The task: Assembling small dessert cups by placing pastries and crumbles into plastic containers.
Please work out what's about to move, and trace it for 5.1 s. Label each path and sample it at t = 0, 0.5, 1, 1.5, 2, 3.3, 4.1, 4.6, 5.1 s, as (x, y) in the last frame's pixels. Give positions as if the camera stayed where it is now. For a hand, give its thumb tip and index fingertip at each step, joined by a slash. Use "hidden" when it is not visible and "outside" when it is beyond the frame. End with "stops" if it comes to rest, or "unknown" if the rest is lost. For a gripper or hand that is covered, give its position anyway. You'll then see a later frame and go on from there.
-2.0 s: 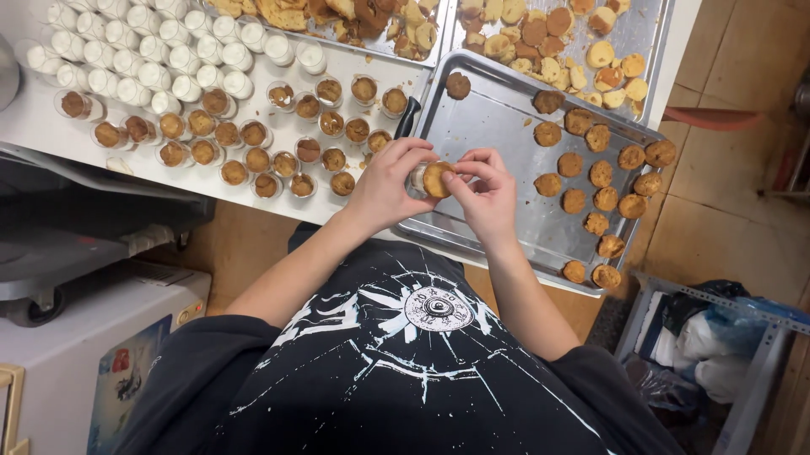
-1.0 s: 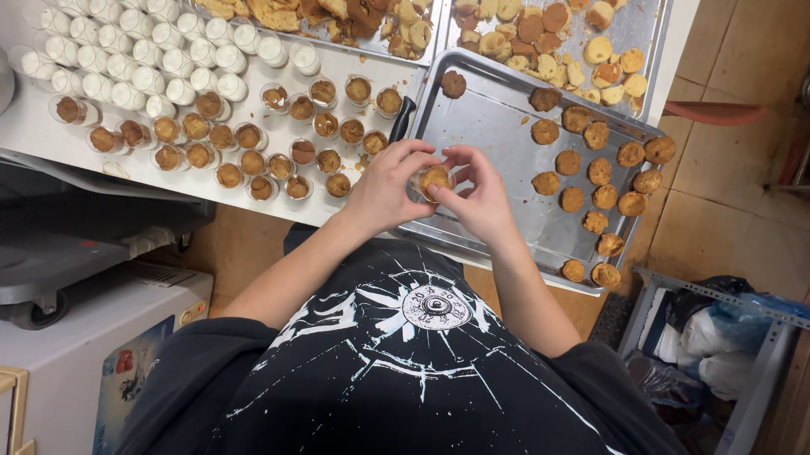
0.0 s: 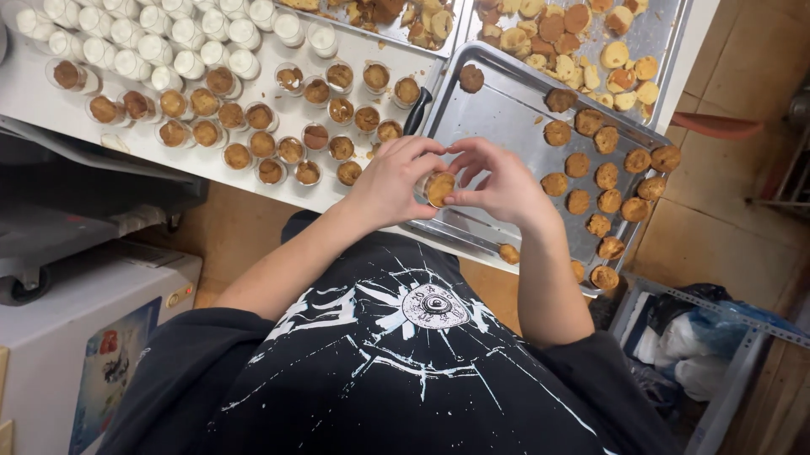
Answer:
clear plastic cup of cream: (437, 188) (386, 168) (295, 107) (345, 4) (321, 47) stops
round golden pastry: (439, 188) (389, 171) (294, 106) (344, 2) (321, 45) stops
clear plastic cup of cream: (324, 42) (324, 42) (324, 42) (324, 42) (308, 37) (398, 161) (401, 167) (402, 171) (404, 175)
round dark brown pastry: (471, 78) (471, 78) (471, 78) (471, 78) (468, 73) (403, 160) (402, 168) (403, 171) (404, 175)
left hand: (434, 212)/(443, 172) (410, 198)/(411, 159) (348, 155)/(341, 115) (311, 67)/(317, 25) (314, 60)/(301, 21) (404, 179)/(407, 140) (401, 188)/(405, 149) (403, 191)/(407, 152) (405, 194)/(410, 155)
right hand: (446, 203)/(448, 151) (410, 174)/(414, 144) (341, 156)/(350, 116) (369, 49)/(387, 23) (463, 91)/(485, 70) (410, 165)/(415, 151) (415, 174)/(427, 147) (419, 164)/(430, 151) (417, 170)/(434, 148)

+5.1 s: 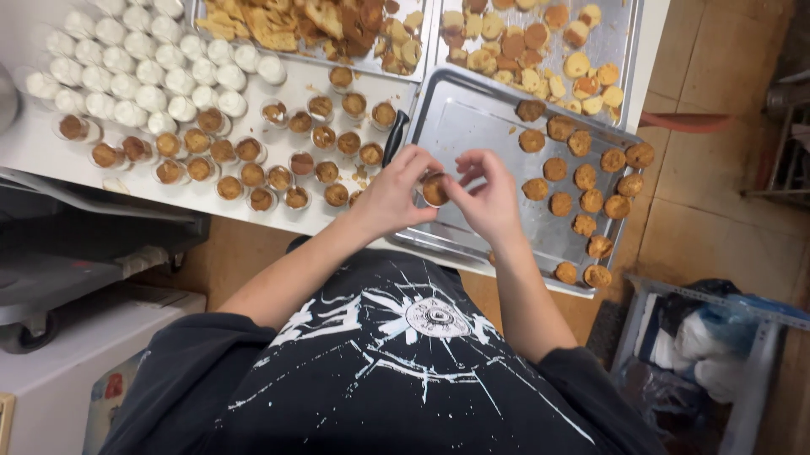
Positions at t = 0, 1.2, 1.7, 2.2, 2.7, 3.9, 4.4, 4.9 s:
clear plastic cup of cream: (433, 190) (433, 195) (415, 202) (386, 187) (353, 178) (338, 90) (365, 90) (365, 90)
round dark brown pastry: (435, 190) (436, 196) (413, 203) (383, 186) (352, 177) (339, 87) (365, 87) (365, 87)
clear plastic cup of cream: (232, 104) (232, 104) (232, 104) (232, 104) (232, 104) (232, 104) (273, 114) (418, 124)
left hand: (435, 208)/(438, 170) (432, 217)/(441, 182) (411, 224)/(431, 197) (401, 213)/(414, 180) (372, 207)/(383, 168) (290, 147)/(268, 116) (297, 155)/(277, 131) (396, 168)/(387, 129)
right hand: (443, 184)/(458, 162) (446, 207)/(449, 157) (436, 206)/(415, 148) (412, 196)/(398, 136) (372, 186)/(371, 134) (352, 104)/(371, 76) (429, 164)/(448, 148) (575, 211)/(587, 207)

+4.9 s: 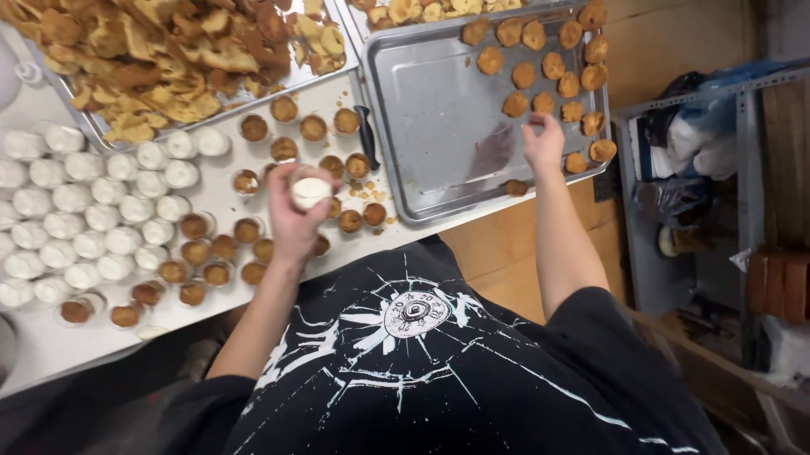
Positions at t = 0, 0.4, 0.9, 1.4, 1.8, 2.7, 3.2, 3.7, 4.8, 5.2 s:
clear plastic cup of cream: (310, 192) (445, 184) (437, 191) (359, 243) (341, 251) (332, 253) (329, 252) (324, 254) (336, 252) (338, 247)
round brown pastry: (515, 105) (522, 104) (488, 136) (364, 247) (345, 256) (325, 273) (313, 280) (312, 271) (326, 264) (330, 257)
left hand: (329, 198)/(300, 164) (435, 199)/(410, 168) (448, 199)/(413, 163) (411, 229)/(375, 192) (397, 235)/(361, 199) (384, 237)/(346, 205) (382, 238)/(342, 208) (378, 235)/(336, 210) (383, 245)/(346, 214) (383, 246)/(344, 214)
right hand: (523, 122)/(533, 112) (505, 111)/(519, 100) (475, 126)/(476, 113) (397, 205)/(390, 179) (382, 210)/(376, 189) (362, 219)/(356, 203) (363, 223)/(355, 215) (370, 236)/(353, 221) (378, 242)/(364, 235) (380, 242)/(372, 239)

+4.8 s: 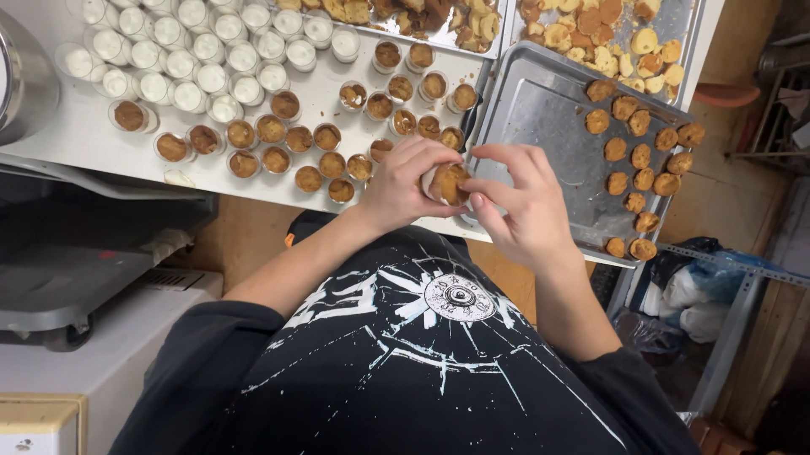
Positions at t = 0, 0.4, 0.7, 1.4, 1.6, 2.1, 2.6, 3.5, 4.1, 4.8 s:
clear plastic cup of cream: (443, 183) (445, 181) (446, 183) (450, 185) (447, 185) (322, 94) (341, 105) stops
round brown pastry: (449, 183) (451, 181) (452, 183) (457, 185) (452, 185) (324, 92) (341, 103) stops
clear plastic cup of cream: (344, 44) (344, 44) (344, 44) (344, 44) (344, 44) (344, 44) (344, 44) (421, 104) (476, 181) (485, 183)
round brown pastry: (616, 183) (616, 183) (616, 183) (616, 183) (616, 183) (616, 183) (616, 183) (614, 193) (607, 183) (495, 182)
left hand: (466, 207)/(458, 158) (465, 208)/(458, 157) (466, 209)/(461, 156) (469, 212)/(462, 162) (466, 211)/(462, 162) (338, 113)/(324, 74) (317, 107)/(333, 66) (422, 126)/(412, 82) (474, 203)/(468, 165) (486, 205)/(482, 162)
right hand: (477, 198)/(469, 185) (479, 198)/(473, 192) (483, 194)/(474, 182) (466, 211)/(465, 184) (471, 212)/(467, 181) (527, 204)/(524, 186) (518, 219)/(517, 204) (612, 207)/(625, 198) (600, 185)/(609, 180) (496, 186)/(506, 169)

